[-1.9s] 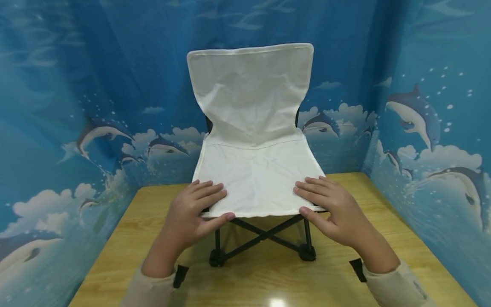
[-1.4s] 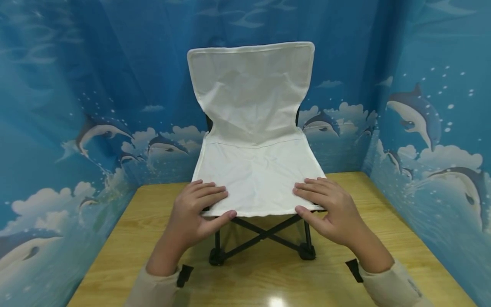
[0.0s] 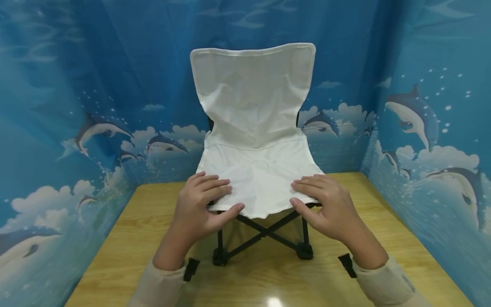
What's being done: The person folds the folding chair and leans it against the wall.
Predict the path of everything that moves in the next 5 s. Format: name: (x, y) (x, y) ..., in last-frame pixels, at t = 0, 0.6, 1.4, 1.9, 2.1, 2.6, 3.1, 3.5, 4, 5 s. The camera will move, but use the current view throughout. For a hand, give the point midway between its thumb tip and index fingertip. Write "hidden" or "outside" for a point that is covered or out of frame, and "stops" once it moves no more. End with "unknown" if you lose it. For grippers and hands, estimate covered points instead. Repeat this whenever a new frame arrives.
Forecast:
left hand: (237, 198) (238, 194) (250, 191) (257, 189) (262, 186) (272, 179) (280, 175) stops
right hand: (291, 194) (286, 191) (276, 186) (273, 182) (275, 180) (277, 178) (285, 177) (295, 176) (298, 177) (302, 173)

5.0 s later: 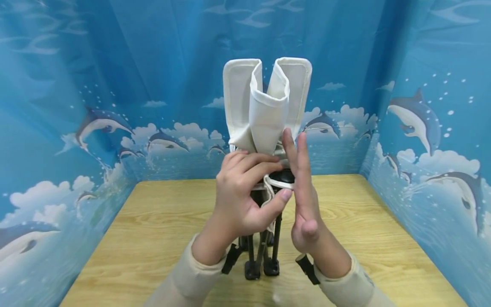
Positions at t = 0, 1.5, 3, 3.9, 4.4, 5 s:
left hand: (285, 178) (271, 189) (254, 207) (247, 210) (250, 215) (249, 220)
right hand: (307, 174) (288, 206) (302, 207) (279, 222) (275, 225) (275, 228)

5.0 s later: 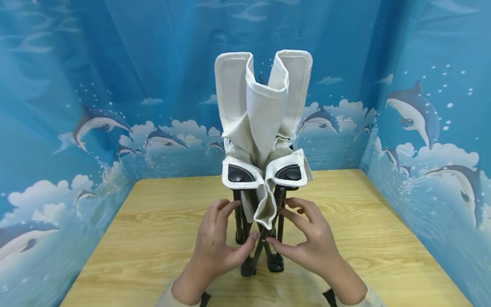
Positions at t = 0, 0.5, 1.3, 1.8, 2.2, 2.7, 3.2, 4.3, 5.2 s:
left hand: (247, 216) (248, 220) (247, 224) (248, 228) (249, 232) (250, 238) (250, 243) (252, 260) (251, 266)
right hand: (272, 224) (274, 227) (275, 231) (274, 236) (273, 242) (273, 248) (273, 254) (273, 267) (274, 269)

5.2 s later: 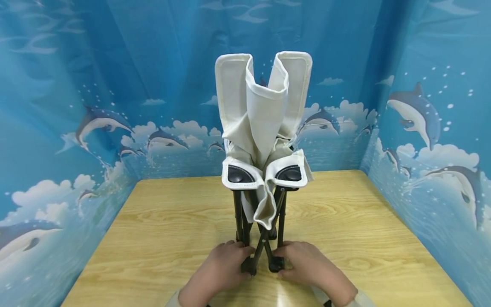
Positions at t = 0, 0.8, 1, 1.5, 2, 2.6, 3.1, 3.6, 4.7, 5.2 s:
left hand: (251, 266) (248, 271) (248, 272) (244, 272) (242, 273) (244, 273) (244, 270) (245, 269) (246, 266) (248, 262)

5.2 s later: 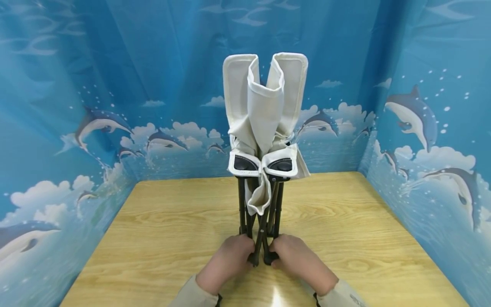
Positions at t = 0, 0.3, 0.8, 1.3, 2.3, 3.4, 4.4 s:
white folding chair with black frame: (262, 156) (262, 155) (262, 154) (262, 152) (262, 149) (263, 145) (263, 143)
left hand: (248, 263) (249, 263) (248, 260) (249, 258) (250, 253) (251, 248) (251, 243)
right hand: (273, 266) (272, 265) (272, 261) (272, 259) (272, 255) (270, 248) (270, 244)

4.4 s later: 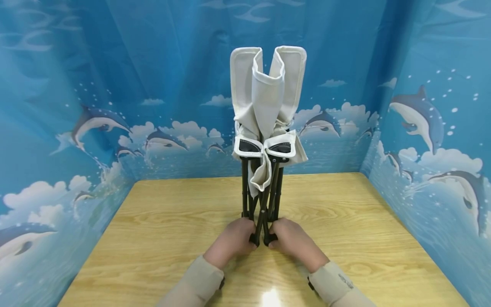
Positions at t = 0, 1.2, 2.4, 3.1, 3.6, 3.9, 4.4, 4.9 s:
white folding chair with black frame: (265, 143) (264, 140) (264, 137) (264, 136) stops
left hand: (252, 246) (252, 239) (253, 234) (254, 231) (254, 229) stops
right hand: (270, 247) (270, 241) (268, 236) (268, 233) (268, 231) (268, 230) stops

